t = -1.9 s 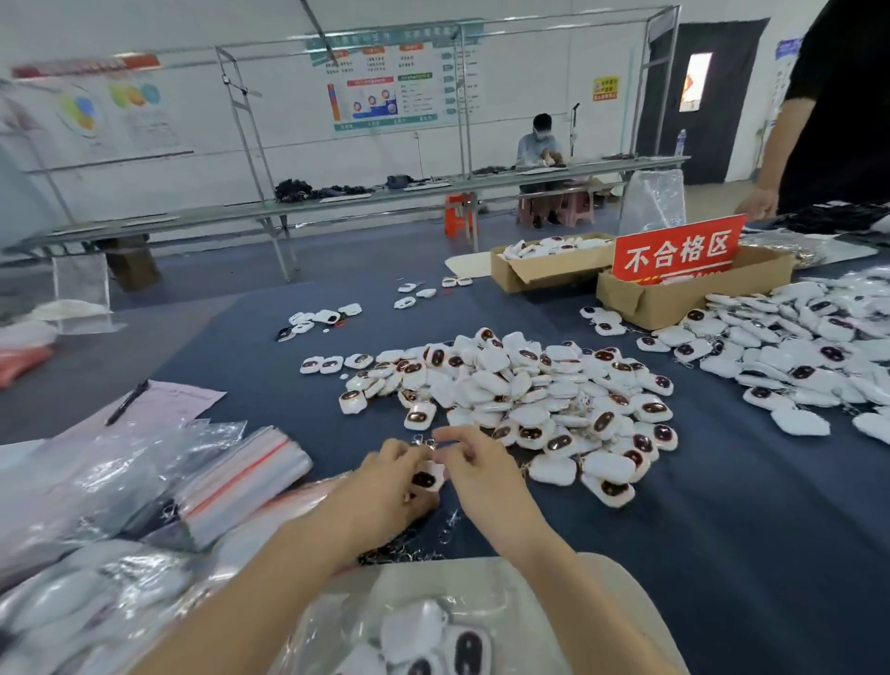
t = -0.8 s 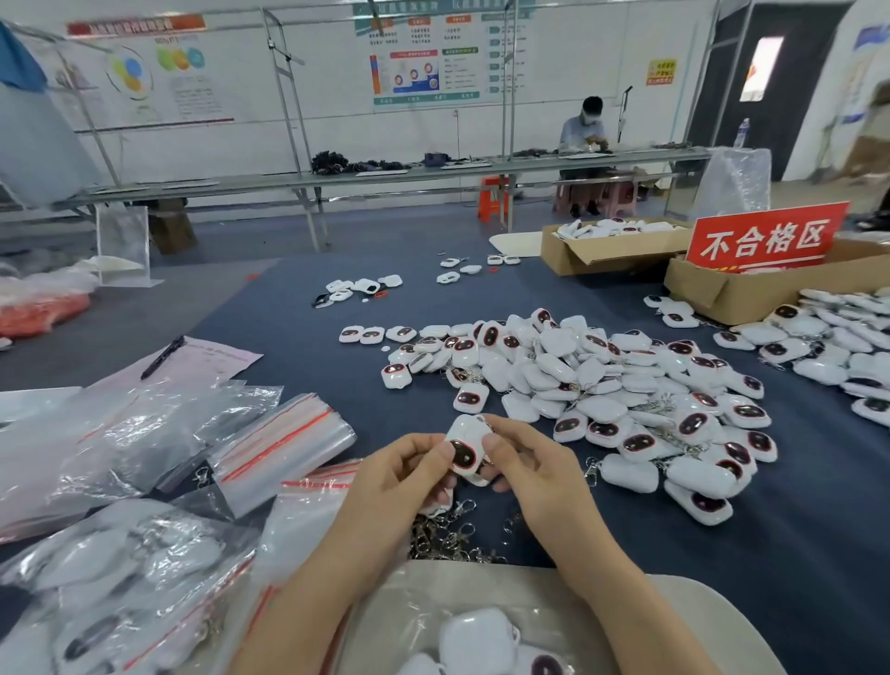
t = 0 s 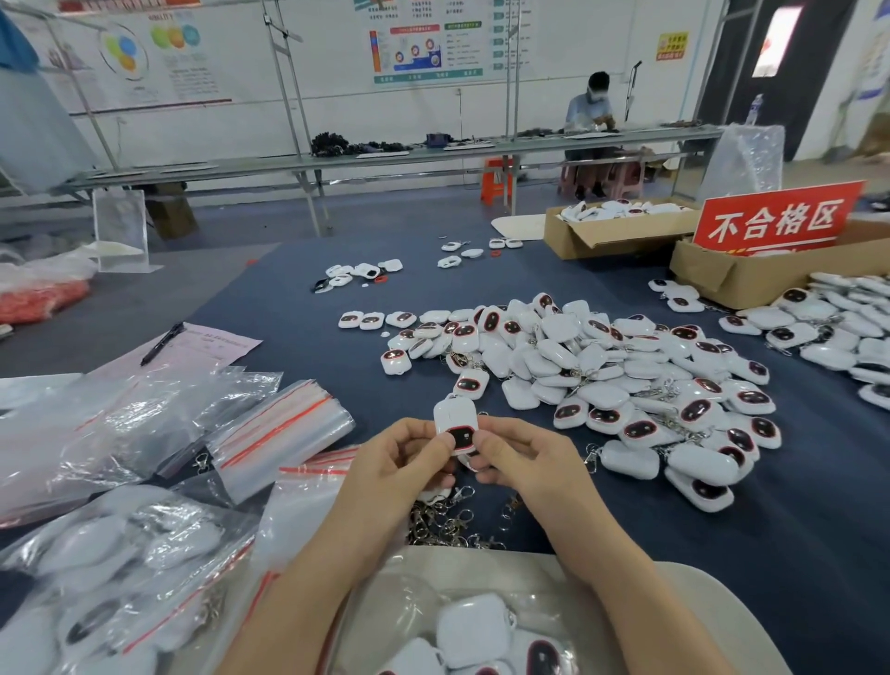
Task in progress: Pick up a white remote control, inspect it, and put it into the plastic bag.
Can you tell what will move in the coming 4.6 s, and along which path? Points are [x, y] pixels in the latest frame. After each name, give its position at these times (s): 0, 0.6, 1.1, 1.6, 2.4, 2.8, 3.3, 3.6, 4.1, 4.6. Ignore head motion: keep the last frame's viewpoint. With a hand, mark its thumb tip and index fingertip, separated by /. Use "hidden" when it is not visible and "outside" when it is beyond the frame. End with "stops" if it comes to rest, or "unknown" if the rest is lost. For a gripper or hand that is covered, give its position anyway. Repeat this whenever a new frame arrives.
white remote control with dark oval panel: [456, 425] [454, 425] [456, 426] [460, 430] [446, 445] [448, 442] [463, 436] [459, 435] [459, 439] [459, 427]
left hand: [449, 438]/[455, 438] [446, 438]/[452, 442] [445, 430]/[457, 436] [443, 431]/[458, 443] [445, 427]/[463, 440] [445, 428]/[460, 442] [456, 432]/[465, 422] [454, 449]/[460, 425] [456, 452]/[460, 425] [456, 440]/[460, 418]
right hand: [473, 435]/[466, 425] [471, 433]/[466, 423] [475, 431]/[469, 421] [472, 436]/[469, 429] [460, 449]/[453, 446] [464, 445]/[457, 440] [482, 422]/[456, 417] [479, 436]/[460, 419] [472, 446]/[474, 389] [482, 425]/[462, 415]

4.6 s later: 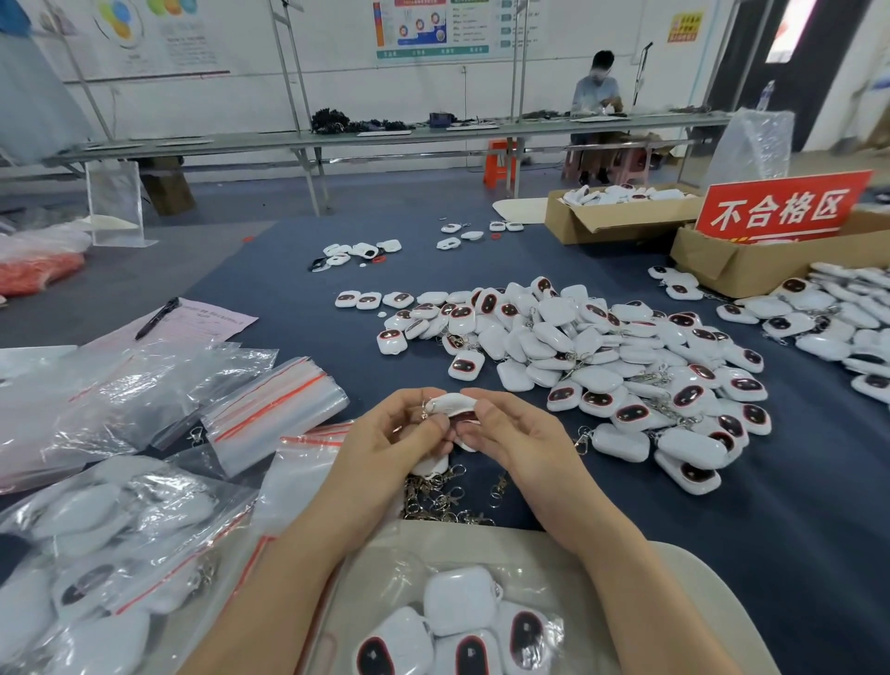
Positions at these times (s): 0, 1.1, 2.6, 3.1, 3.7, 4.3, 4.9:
white remote control with dark oval panel: [452, 406] [465, 413] [474, 398] [476, 403] [462, 413] [456, 422] [281, 438]
clear zip bag of remotes: [442, 615] [442, 615] [442, 615] [442, 615] [442, 615] [442, 615] outside
left hand: [448, 419]/[453, 397] [458, 432]/[468, 408] [476, 458]/[503, 426] [498, 470]/[498, 449] [453, 419]/[456, 418] [453, 427]/[457, 406] [281, 431]/[297, 409]
right hand: [475, 405]/[456, 394] [476, 429]/[454, 398] [489, 408]/[470, 378] [491, 404]/[470, 383] [472, 409]/[459, 383] [474, 413]/[450, 391] [343, 559]/[293, 564]

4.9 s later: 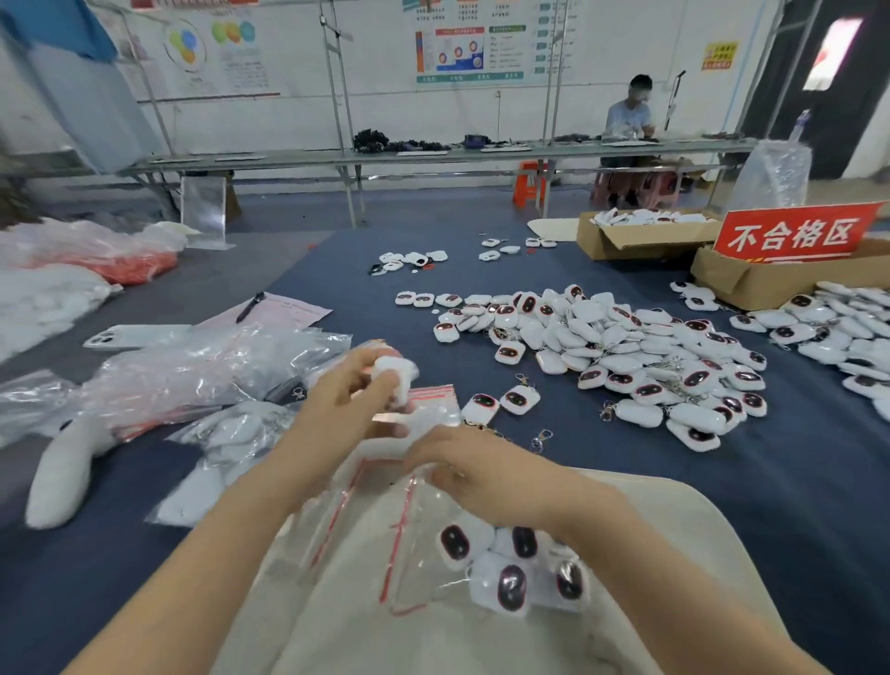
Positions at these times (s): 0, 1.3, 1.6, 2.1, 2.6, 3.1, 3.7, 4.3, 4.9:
white remote control with dark oval panel: [394, 379] [371, 463] [377, 462] [378, 471] [388, 465] [391, 463] [449, 504] [477, 513] [477, 513]
clear zip bag of remotes: [489, 550] [495, 558] [496, 559] [499, 563] [498, 565] [499, 566] [503, 555] [494, 549] [492, 547]
left hand: [393, 375]/[406, 359] [362, 463]/[377, 455] [367, 464]/[380, 452] [370, 471]/[387, 464] [382, 472]/[402, 454] [384, 474]/[403, 450] [410, 492]/[421, 494] [420, 454]/[440, 474] [448, 384]/[449, 388]
right hand: [431, 470]/[395, 471] [425, 493]/[403, 486] [424, 497]/[395, 498] [422, 503]/[416, 497] [420, 502]/[422, 490] [429, 501]/[424, 495] [421, 461]/[413, 456] [507, 397]/[483, 393] [577, 405]/[558, 391]

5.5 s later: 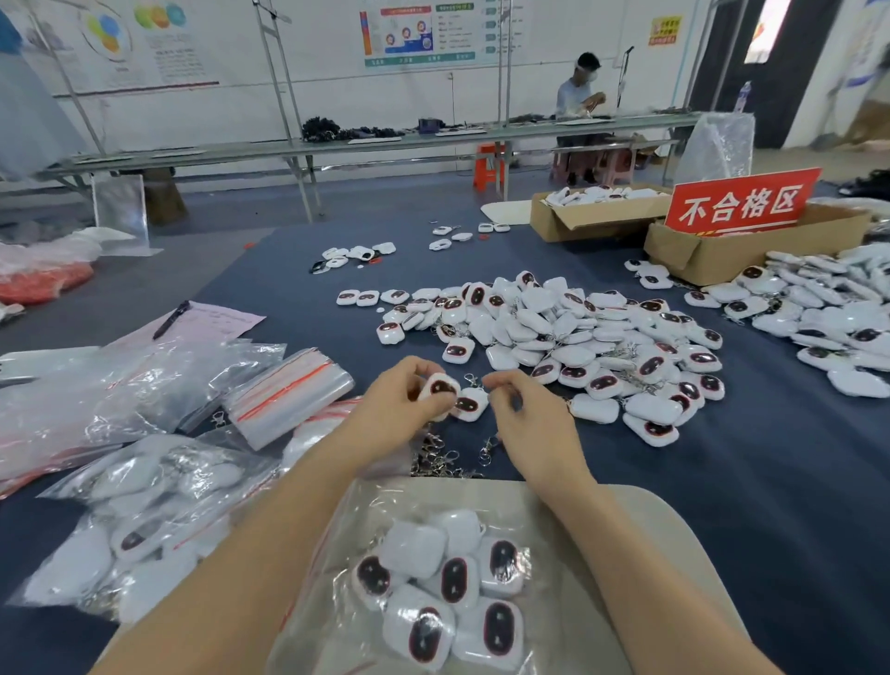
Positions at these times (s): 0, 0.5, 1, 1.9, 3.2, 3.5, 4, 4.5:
white remote control with dark oval panel: [439, 394] [459, 397] [458, 401] [459, 401] [459, 400] [462, 399] [457, 397] [455, 398]
left hand: [451, 396]/[444, 381] [445, 390]/[456, 382] [447, 390]/[459, 386] [449, 392]/[461, 388] [453, 396]/[460, 383] [464, 409]/[466, 384] stops
right hand: [500, 389]/[481, 384] [468, 383]/[459, 387] [469, 388]/[459, 395] [469, 386]/[460, 398] [466, 392]/[460, 391] stops

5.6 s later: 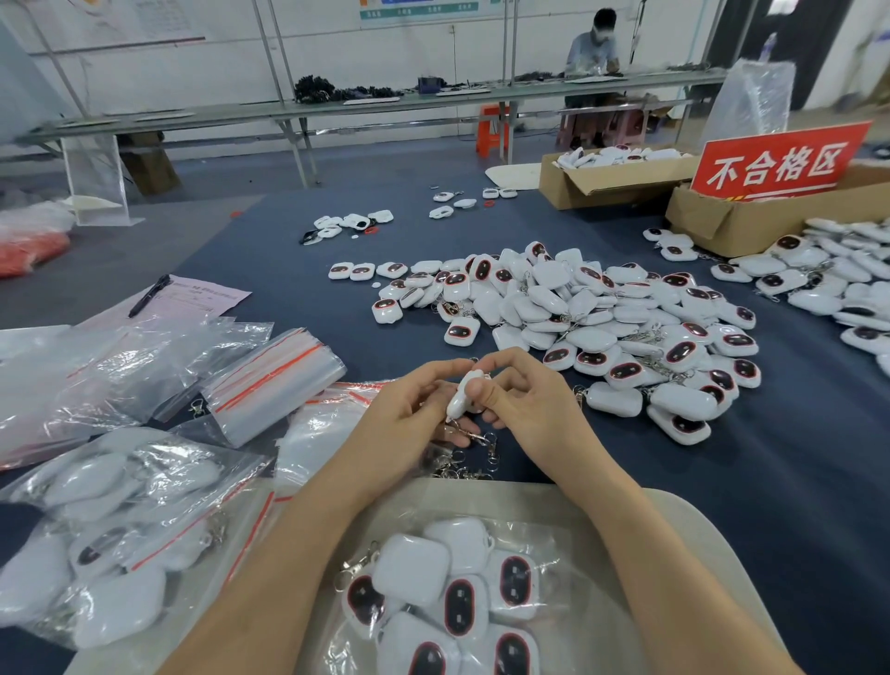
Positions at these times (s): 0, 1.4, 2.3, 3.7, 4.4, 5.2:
white remote control with dark oval panel: [466, 394] [328, 438] [305, 587] hidden hidden hidden
clear zip bag of remotes: [439, 597] [429, 599] [434, 604] [437, 606] [420, 592] [428, 608]
left hand: [456, 388]/[478, 370] [299, 429]/[310, 400] [282, 567]/[310, 533] [332, 579]/[346, 566] [294, 574]/[266, 611] [443, 402]/[439, 385]
right hand: [467, 377]/[472, 373] [352, 506]/[303, 495] [320, 498]/[295, 532] [306, 496]/[279, 517] [395, 421]/[374, 429] [530, 374]/[510, 362]

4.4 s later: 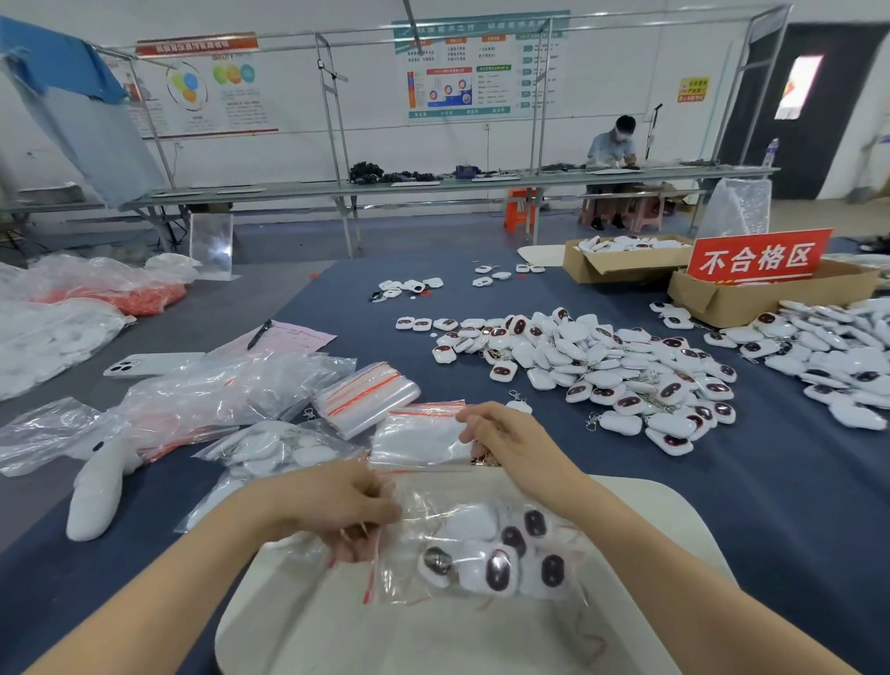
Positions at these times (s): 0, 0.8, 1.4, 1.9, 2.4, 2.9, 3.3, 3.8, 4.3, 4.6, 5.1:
white remote control with dark oval panel: [519, 409] [519, 409] [519, 409] [519, 412] [517, 396] stops
stack of empty red-striped zip bags: [420, 436] [420, 436] [439, 433] [423, 429] stops
left hand: [402, 509]/[385, 529] [494, 415]/[490, 405] [458, 410]/[457, 410] [523, 410]/[494, 417] [511, 397]/[513, 378] [498, 390]/[506, 385] [500, 394]/[509, 393] [501, 394]/[511, 394] [506, 395]/[516, 391] [509, 402]/[514, 389] [509, 409]/[513, 389]
right hand: [469, 415]/[455, 420] [557, 399]/[543, 389] [554, 391]/[540, 383] [557, 398]/[545, 381] [523, 389]/[512, 382] [512, 399]/[504, 391] [525, 387]/[506, 387] [525, 388]/[506, 390] [520, 390]/[510, 386] stops

